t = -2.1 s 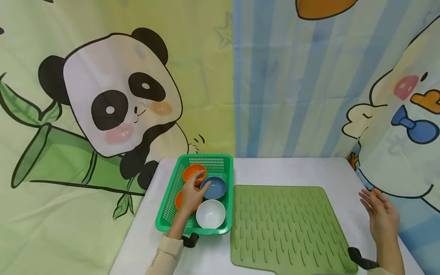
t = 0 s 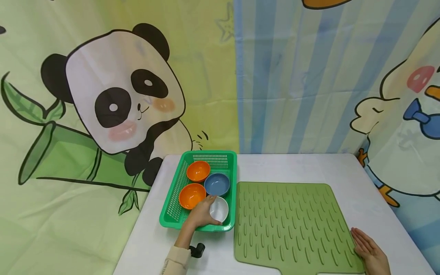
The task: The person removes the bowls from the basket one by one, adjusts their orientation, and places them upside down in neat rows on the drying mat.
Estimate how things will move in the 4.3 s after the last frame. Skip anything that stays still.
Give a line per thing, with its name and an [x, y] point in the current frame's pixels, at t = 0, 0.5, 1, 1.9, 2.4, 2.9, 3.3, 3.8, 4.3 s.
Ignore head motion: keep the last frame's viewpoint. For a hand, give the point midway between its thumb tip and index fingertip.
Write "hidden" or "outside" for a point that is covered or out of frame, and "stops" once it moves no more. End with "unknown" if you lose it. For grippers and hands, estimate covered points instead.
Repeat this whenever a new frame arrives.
white bowl: [216, 209] [215, 204] [231, 181] [262, 188] [260, 187] [255, 186] [252, 186] stops
left hand: [218, 211] [214, 201] [226, 178] [254, 187] [251, 184] [246, 185] [243, 184] [245, 182] [247, 187]
right hand: [353, 236] [353, 235] [353, 235] [336, 209] [261, 194] [256, 191] [256, 188] [262, 183] [259, 181]

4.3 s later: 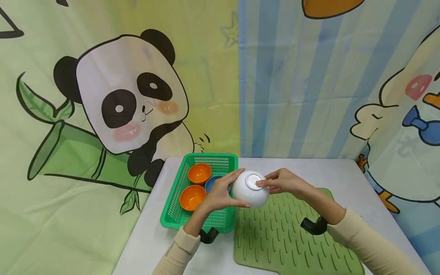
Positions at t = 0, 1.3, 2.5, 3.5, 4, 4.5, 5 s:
white bowl: [250, 189] [272, 202] stops
left hand: [246, 188] [268, 202] [268, 203] [268, 202] [268, 202] [261, 181] [191, 169]
right hand: [258, 182] [278, 197] [277, 201] [276, 197] stops

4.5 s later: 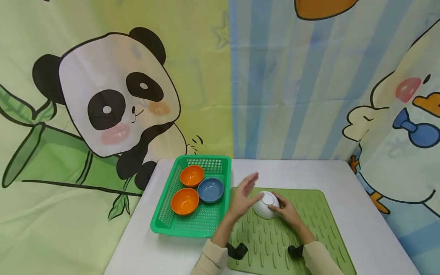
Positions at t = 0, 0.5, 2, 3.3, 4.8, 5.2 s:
orange bowl: [185, 202] [185, 202] [186, 200] [254, 179] stops
left hand: [253, 184] [182, 172] [189, 198] [246, 176] [245, 176] [239, 174]
right hand: [270, 200] [271, 200] [272, 200] [271, 200] [255, 183] [263, 178]

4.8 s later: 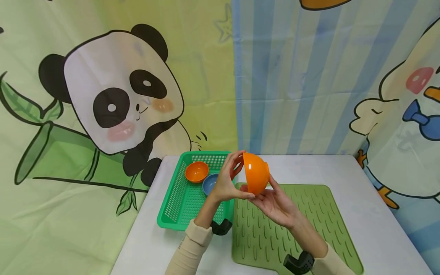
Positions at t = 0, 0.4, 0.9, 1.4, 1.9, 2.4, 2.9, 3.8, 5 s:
orange bowl: [256, 173] [256, 175] [257, 182] [257, 185] [256, 180] [264, 182] [299, 190] [312, 203] [310, 204]
left hand: [248, 172] [242, 170] [249, 178] [252, 184] [250, 180] [259, 182] [296, 190] [306, 203] [296, 170]
right hand: [259, 179] [267, 174] [267, 174] [266, 174] [267, 172] [273, 182] [306, 190] [316, 204] [323, 202]

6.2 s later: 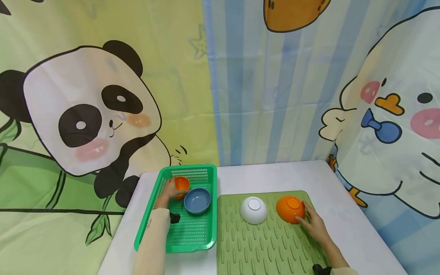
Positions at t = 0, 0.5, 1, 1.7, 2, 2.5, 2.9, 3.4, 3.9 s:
orange bowl: [178, 187] [179, 190] [179, 183] [225, 190] [234, 202] [238, 200] stops
left hand: [178, 184] [177, 187] [179, 180] [218, 187] [228, 201] [232, 200] stops
right hand: [299, 211] [299, 211] [299, 211] [299, 210] [299, 210] [301, 198] [262, 201] [243, 206] [243, 207]

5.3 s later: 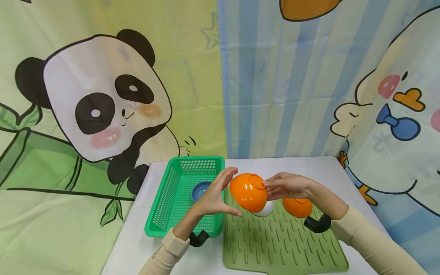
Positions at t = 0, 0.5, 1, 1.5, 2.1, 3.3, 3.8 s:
orange bowl: [248, 192] [245, 195] [244, 197] [244, 193] [245, 192] [264, 235] [266, 240]
left hand: [239, 192] [241, 193] [242, 198] [240, 193] [240, 194] [260, 238] [262, 242]
right hand: [260, 189] [254, 186] [254, 188] [260, 172] [256, 192] [273, 236] [273, 240]

